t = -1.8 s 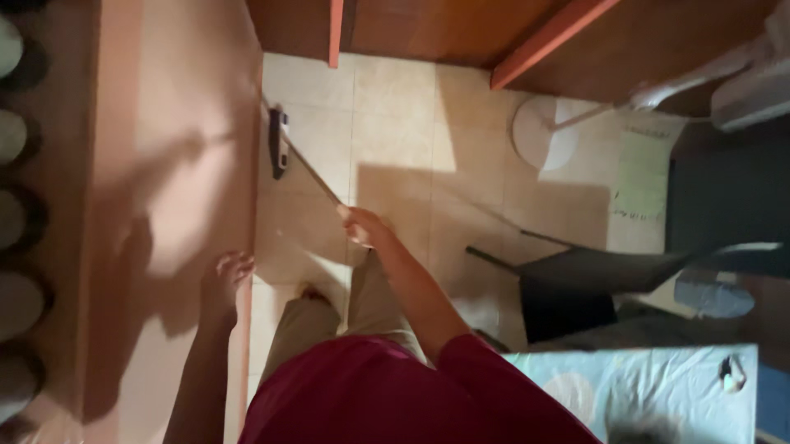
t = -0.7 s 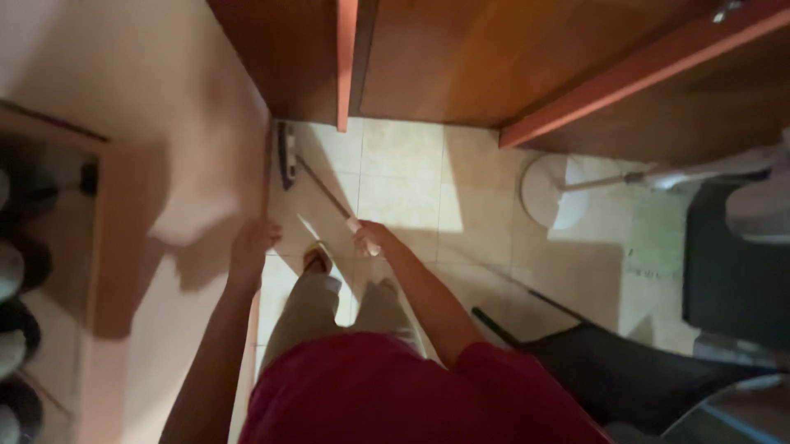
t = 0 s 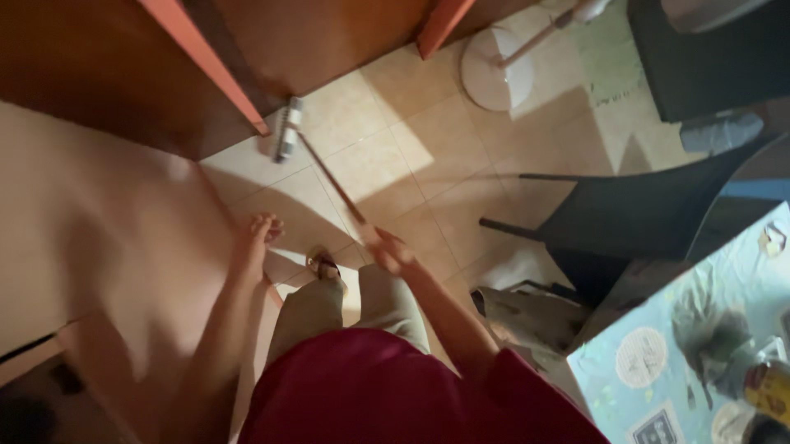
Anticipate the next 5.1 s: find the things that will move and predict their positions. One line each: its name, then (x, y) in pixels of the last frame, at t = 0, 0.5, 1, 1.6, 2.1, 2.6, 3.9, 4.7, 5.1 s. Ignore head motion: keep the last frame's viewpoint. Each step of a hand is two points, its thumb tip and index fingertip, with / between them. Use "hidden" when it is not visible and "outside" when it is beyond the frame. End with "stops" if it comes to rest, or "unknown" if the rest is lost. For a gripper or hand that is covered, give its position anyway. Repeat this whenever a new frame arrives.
broom with white grip: (326, 173) (392, 184) (388, 128) (462, 137) (474, 76) (484, 142) (399, 228) (366, 202) (389, 238)
left hand: (268, 220)/(272, 219) (290, 205)/(293, 206) (307, 169)/(310, 170) (380, 101)/(383, 103) (428, 78)/(429, 82) (443, 60)/(441, 66) (379, 109)/(379, 114) (375, 112)/(375, 116) (368, 105)/(369, 108)
right hand: (379, 228)/(366, 233) (419, 253)/(415, 248) (401, 204)/(401, 189) (453, 203)/(451, 197) (447, 143)/(451, 136) (444, 178)/(440, 180) (339, 269)/(354, 264) (314, 269)/(329, 261) (317, 294)/(342, 284)

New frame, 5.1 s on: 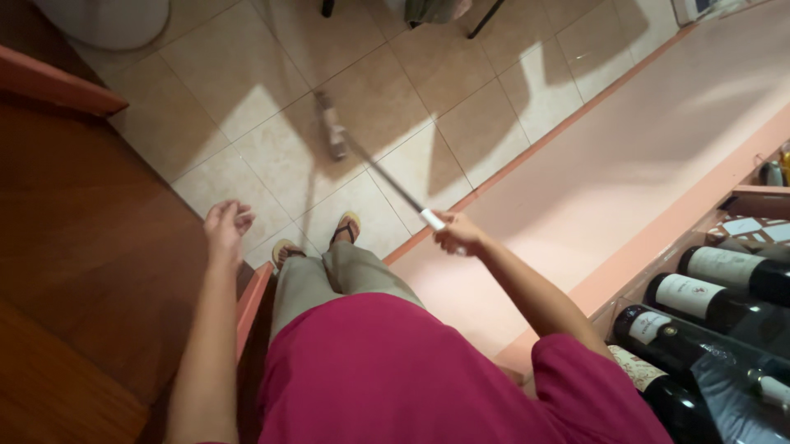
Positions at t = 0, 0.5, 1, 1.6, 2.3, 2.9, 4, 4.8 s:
broom with white grip: (377, 168) (346, 205) (427, 163) (421, 209) (365, 137) (299, 198) (251, 157) (416, 178)
left hand: (234, 204)/(237, 201) (242, 192)/(244, 190) (292, 126)/(295, 126) (322, 15)/(324, 20) (275, 30)/(279, 37) outside outside outside
right hand: (437, 238)/(425, 212) (422, 246)/(407, 230) (496, 221)/(481, 201) (387, 291)/(401, 274) (313, 161)/(321, 159) (223, 175)/(235, 180) (201, 125)/(204, 129) (355, 189)/(363, 189)

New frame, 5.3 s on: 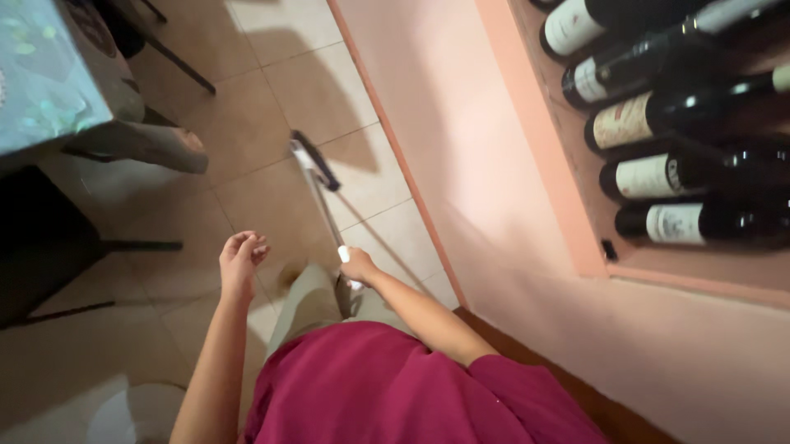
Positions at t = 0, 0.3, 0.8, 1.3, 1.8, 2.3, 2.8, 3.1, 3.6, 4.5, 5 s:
broom with white grip: (323, 207) (350, 136) (315, 60) (263, 94) (240, 82) (289, 82) (383, 114) (455, 230) (489, 349) (573, 404) (570, 384)
left hand: (250, 239)/(251, 235) (237, 206)/(237, 203) (200, 138)/(201, 136) (185, 153)/(186, 151) (210, 186)/(210, 184) (217, 152)/(218, 150) (300, 131)/(305, 132) (388, 187)/(389, 189) (448, 282)/(447, 282) (559, 338)/(556, 327) (455, 252)/(460, 248)
right hand: (341, 266)/(339, 260) (389, 200)/(385, 189) (348, 119)/(348, 112) (341, 127)/(327, 121) (328, 110)/(313, 105) (371, 108)/(351, 104) (408, 196)/(405, 190) (451, 290)/(449, 286) (502, 392)/(501, 383) (575, 399)/(596, 395) (523, 305)/(522, 288)

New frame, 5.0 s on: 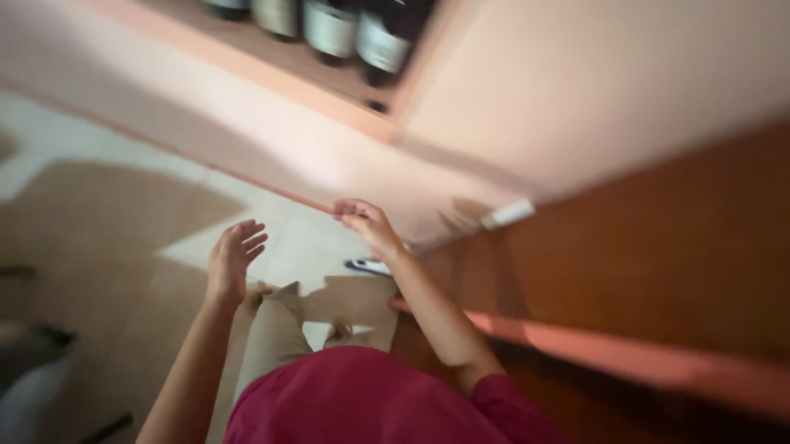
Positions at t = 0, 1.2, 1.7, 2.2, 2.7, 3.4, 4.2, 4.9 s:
left hand: (237, 229)/(253, 222) outside outside outside outside outside unknown
right hand: (347, 218)/(338, 206) outside outside outside outside outside outside outside

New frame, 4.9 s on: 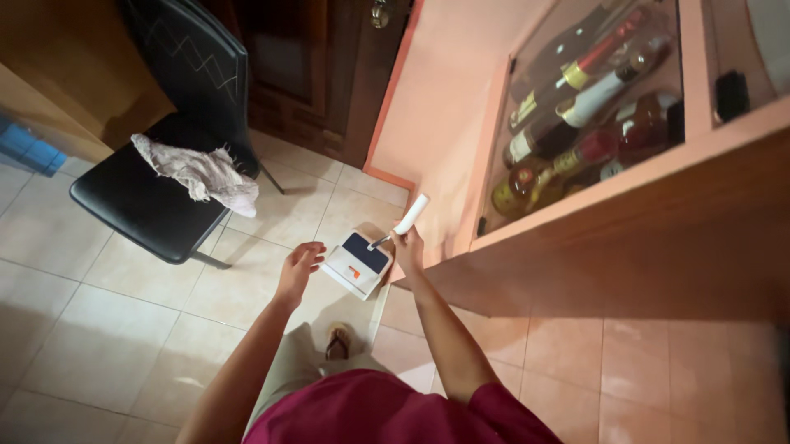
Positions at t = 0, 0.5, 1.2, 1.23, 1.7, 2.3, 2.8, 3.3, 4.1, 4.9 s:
white long-handled dustpan: (362, 259) (363, 254) (354, 240) (354, 240) (354, 240) (354, 240) (354, 240) (354, 240) hidden hidden
left hand: (314, 248)/(321, 246) (295, 239)/(298, 231) outside outside outside outside outside outside outside outside
right hand: (392, 231)/(397, 222) (393, 220)/(410, 201) outside outside outside outside outside outside outside outside

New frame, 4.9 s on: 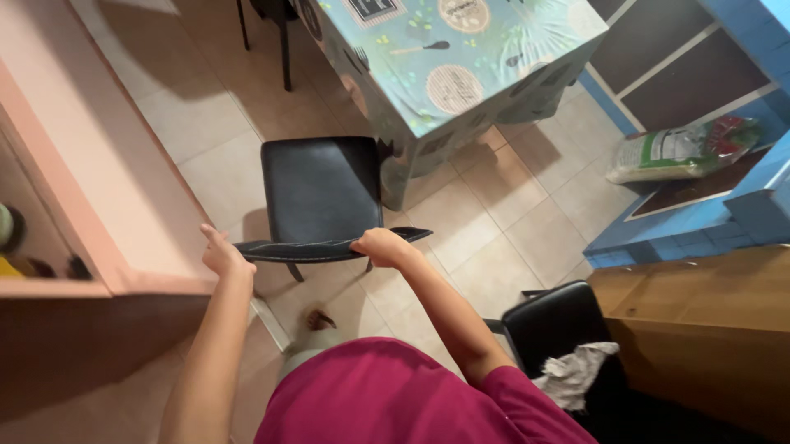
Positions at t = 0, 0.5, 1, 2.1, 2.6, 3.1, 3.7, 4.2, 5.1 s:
black dining chair: (323, 220) (384, 267) (448, 269) (483, 242) stops
black dining chair: (272, 12) (272, 12) (272, 12) (272, 12) (272, 12) (272, 12) (272, 12) outside outside
left hand: (201, 226)/(226, 230) (319, 293)/(327, 299) (419, 268)/(412, 271) (262, 180)/(283, 176) (166, 49)/(187, 51) outside outside outside outside
right hand: (374, 252)/(364, 251) (466, 307)/(452, 308) (538, 332)/(518, 322) (362, 184)/(355, 166) (293, 42)/(282, 32) outside outside outside outside

